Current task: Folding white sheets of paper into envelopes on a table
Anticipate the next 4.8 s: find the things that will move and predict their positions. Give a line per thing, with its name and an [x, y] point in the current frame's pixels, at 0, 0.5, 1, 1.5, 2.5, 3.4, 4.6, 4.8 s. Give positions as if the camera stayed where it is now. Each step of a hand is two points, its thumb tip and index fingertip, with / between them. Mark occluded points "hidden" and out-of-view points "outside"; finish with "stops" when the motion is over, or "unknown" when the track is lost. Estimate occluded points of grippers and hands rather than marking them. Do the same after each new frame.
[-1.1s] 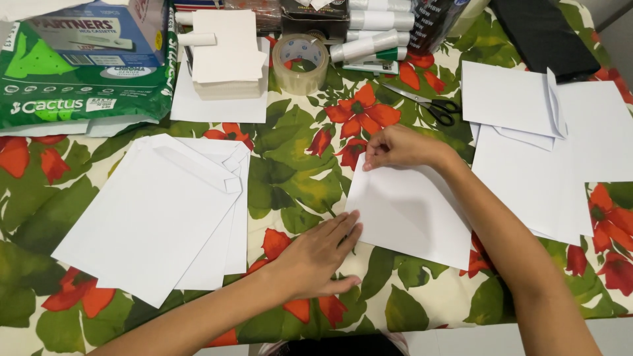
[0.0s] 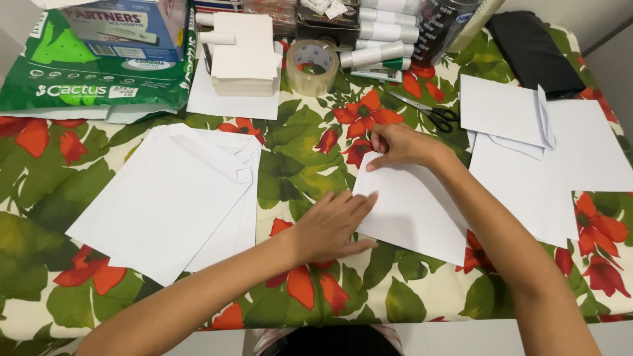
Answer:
white folded paper envelope: [410, 208] [411, 208] [412, 208] [411, 210] [408, 208] [408, 211] [410, 220] [409, 230]
left hand: [376, 243]/[374, 199] [374, 225]/[367, 187] [373, 226]/[368, 189] [374, 229]/[369, 186] [366, 220]/[378, 172] [365, 224]/[383, 154] [359, 228]/[381, 149] [354, 223]/[380, 146]
right hand: [370, 171]/[377, 151] [383, 160]/[391, 143] [384, 181]/[375, 165] [380, 197]/[370, 179] [378, 229]/[365, 218] [391, 184]/[377, 173] [397, 191]/[399, 149] [404, 182]/[410, 175]

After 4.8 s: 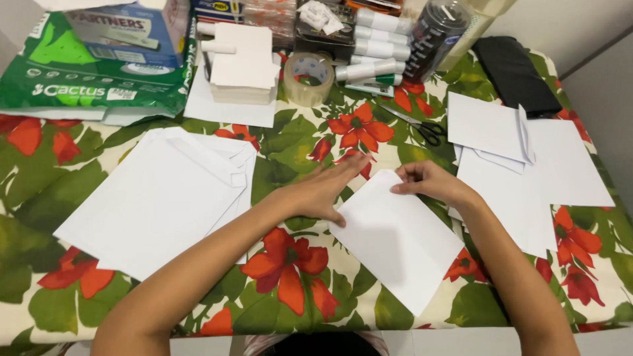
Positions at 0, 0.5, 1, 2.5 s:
white folded paper envelope: [397, 239] [375, 187] [379, 189] [159, 208]
left hand: [343, 230]/[370, 157] [349, 137]/[346, 133] [356, 138]/[354, 134] [145, 153]/[115, 124]
right hand: [392, 192]/[398, 186] [425, 160]/[428, 159] [433, 153]/[433, 162] [532, 177]/[545, 160]

